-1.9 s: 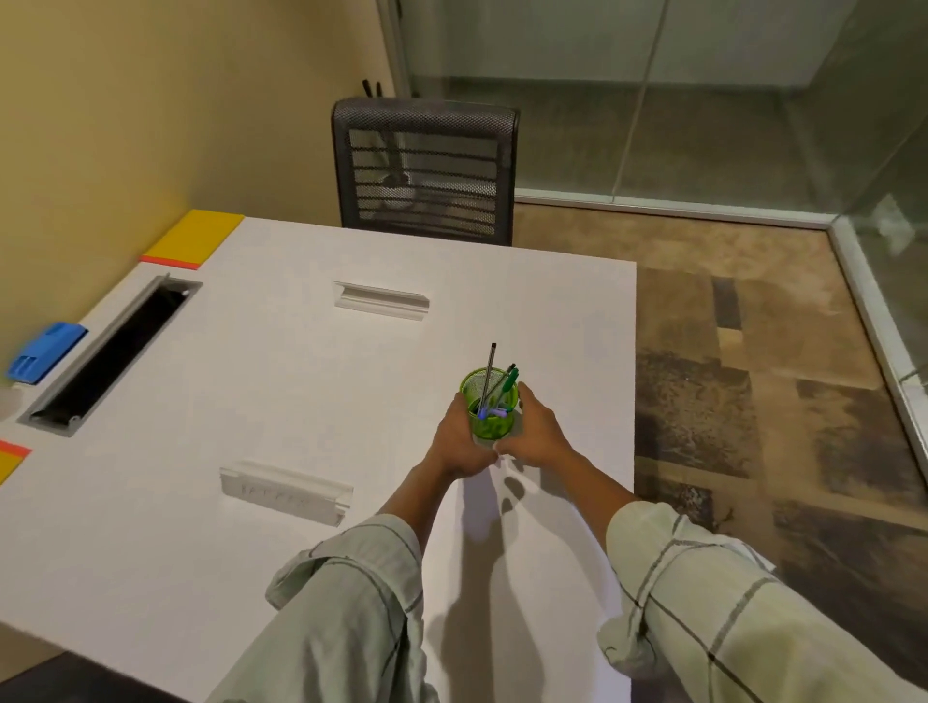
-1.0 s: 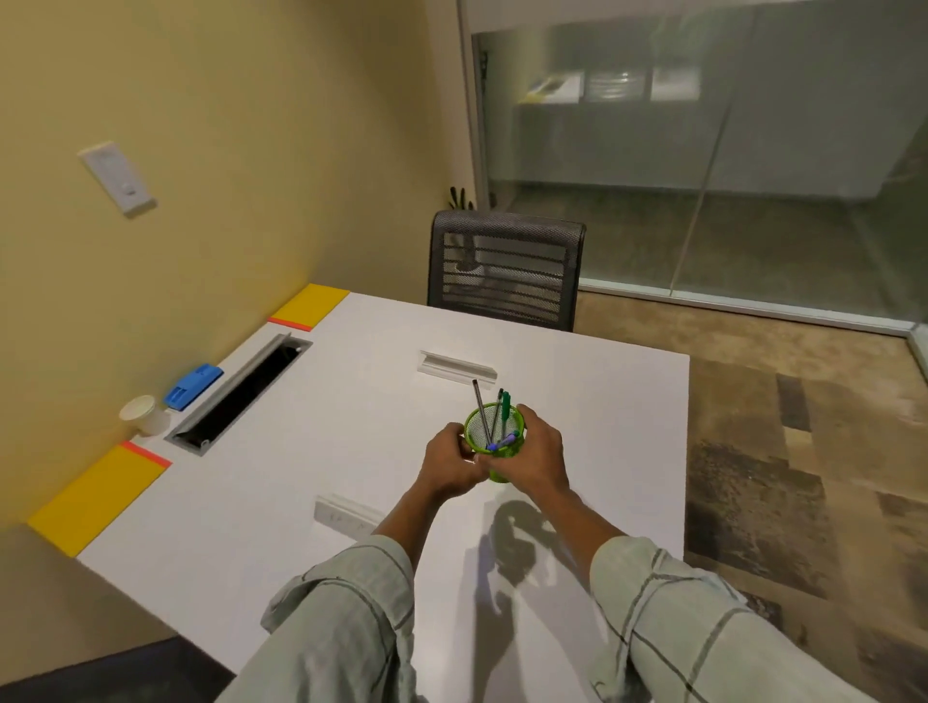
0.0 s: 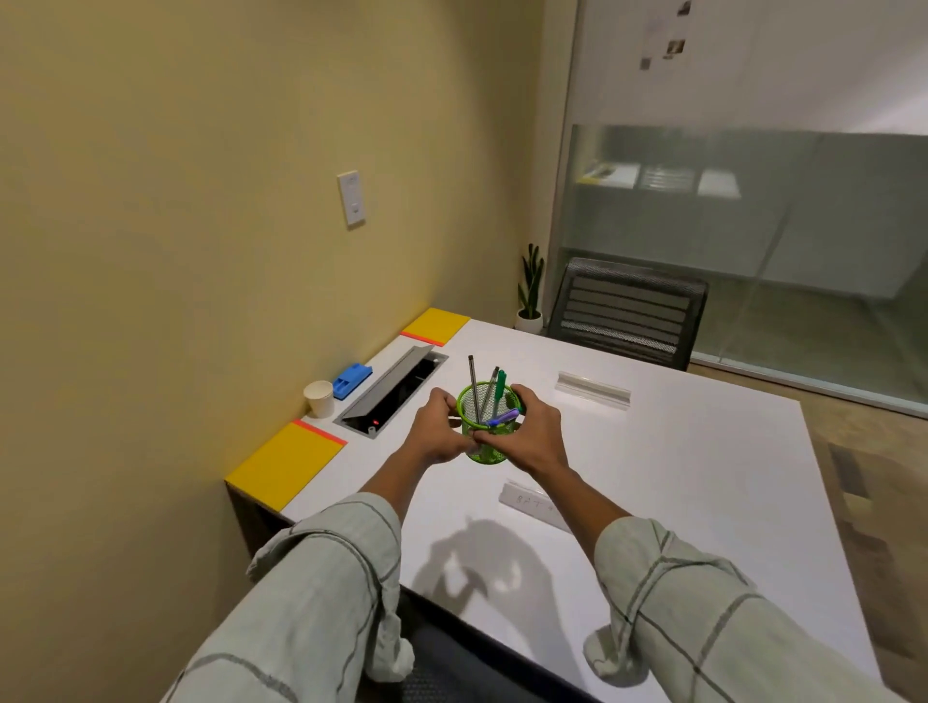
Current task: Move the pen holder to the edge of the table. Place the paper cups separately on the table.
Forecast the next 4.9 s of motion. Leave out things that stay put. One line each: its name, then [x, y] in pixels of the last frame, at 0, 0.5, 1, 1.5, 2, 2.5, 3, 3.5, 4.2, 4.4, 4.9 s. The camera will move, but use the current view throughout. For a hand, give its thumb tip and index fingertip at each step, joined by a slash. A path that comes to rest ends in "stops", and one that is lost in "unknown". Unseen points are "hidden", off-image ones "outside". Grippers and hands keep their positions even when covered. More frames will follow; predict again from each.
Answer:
green mesh pen holder with pens: [489, 422] [412, 442] [348, 393] [356, 358] [379, 341] [392, 343] [387, 352] [383, 344] stops
left hand: [477, 453]/[452, 413] [387, 487]/[364, 434] [308, 414]/[297, 379] [315, 372]/[318, 339] [353, 351]/[353, 316] [371, 357]/[370, 325] [370, 360]/[371, 330] [366, 358]/[366, 330] [323, 396]/[315, 368] [305, 409]/[306, 383] [299, 426]/[292, 395]
right hand: [472, 435]/[500, 397] [371, 470]/[409, 419] [290, 398]/[325, 362] [311, 350]/[339, 325] [350, 328]/[370, 311] [365, 325]/[384, 320] [366, 334]/[383, 327] [363, 330]/[382, 324] [320, 380]/[345, 360] [311, 395]/[336, 368] [306, 397]/[328, 373]

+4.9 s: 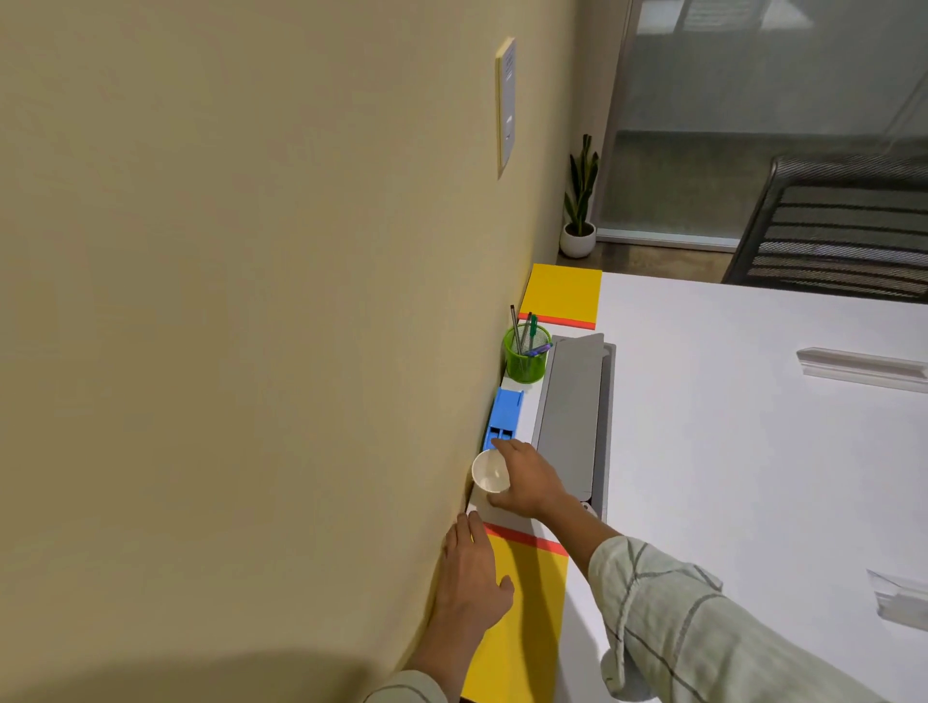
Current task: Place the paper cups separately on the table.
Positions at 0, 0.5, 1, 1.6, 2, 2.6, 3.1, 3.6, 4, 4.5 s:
white paper cup: [492, 471] [543, 469] [642, 491] outside outside outside outside outside outside outside
white paper cup: [492, 475] [542, 479] [637, 497] [907, 655] outside outside outside outside outside outside
left hand: [512, 561]/[469, 500] [575, 533]/[515, 471] [665, 547]/[626, 481] outside/[924, 663] outside outside outside outside outside outside
right hand: [489, 495]/[497, 437] [523, 500]/[539, 455] [629, 540]/[649, 473] outside outside outside outside outside outside outside

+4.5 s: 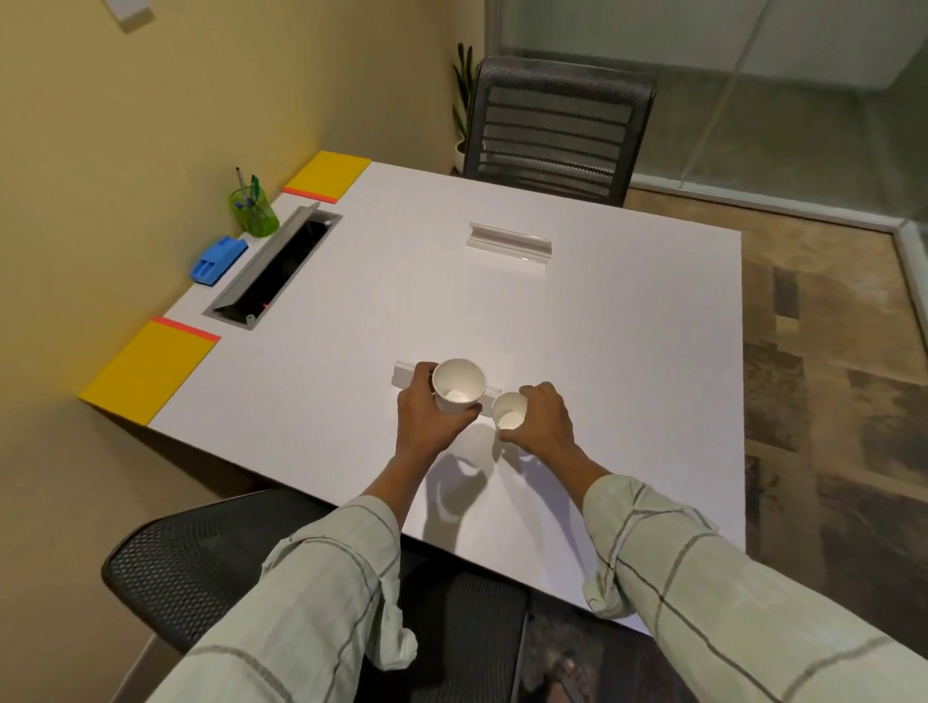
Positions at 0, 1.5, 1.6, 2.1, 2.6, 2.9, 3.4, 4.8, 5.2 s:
white paper cup: [457, 386] [585, 395] [630, 412] [849, 517] outside outside outside [771, 7] outside
left hand: [480, 408]/[446, 376] [610, 434]/[583, 387] [651, 452]/[621, 400] [912, 580]/[847, 498] outside outside outside/[922, 321] [721, 41]/[684, 41] [651, 21]/[620, 23]
right hand: [500, 437]/[521, 405] [581, 442]/[618, 392] [613, 453]/[650, 404] [831, 560]/[883, 506] outside outside outside [775, 23]/outside outside

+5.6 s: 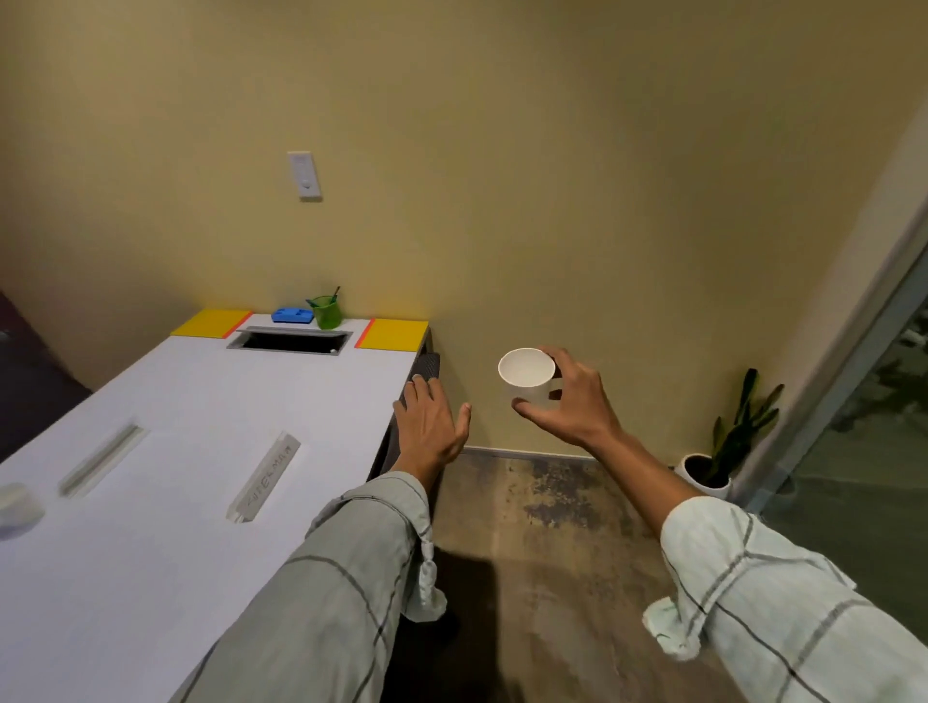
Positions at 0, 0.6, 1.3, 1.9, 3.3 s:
white paper cup: [526, 377] [479, 326] [442, 326] [379, 311] [301, 397]
left hand: [465, 405]/[433, 390] [454, 374]/[418, 365] [445, 371]/[406, 380] [377, 360]/[338, 365] [312, 412]/[277, 428]
right hand: [515, 405]/[537, 352] [480, 343]/[477, 307] [451, 337]/[429, 310] [387, 322]/[365, 300] [309, 403]/[294, 393]

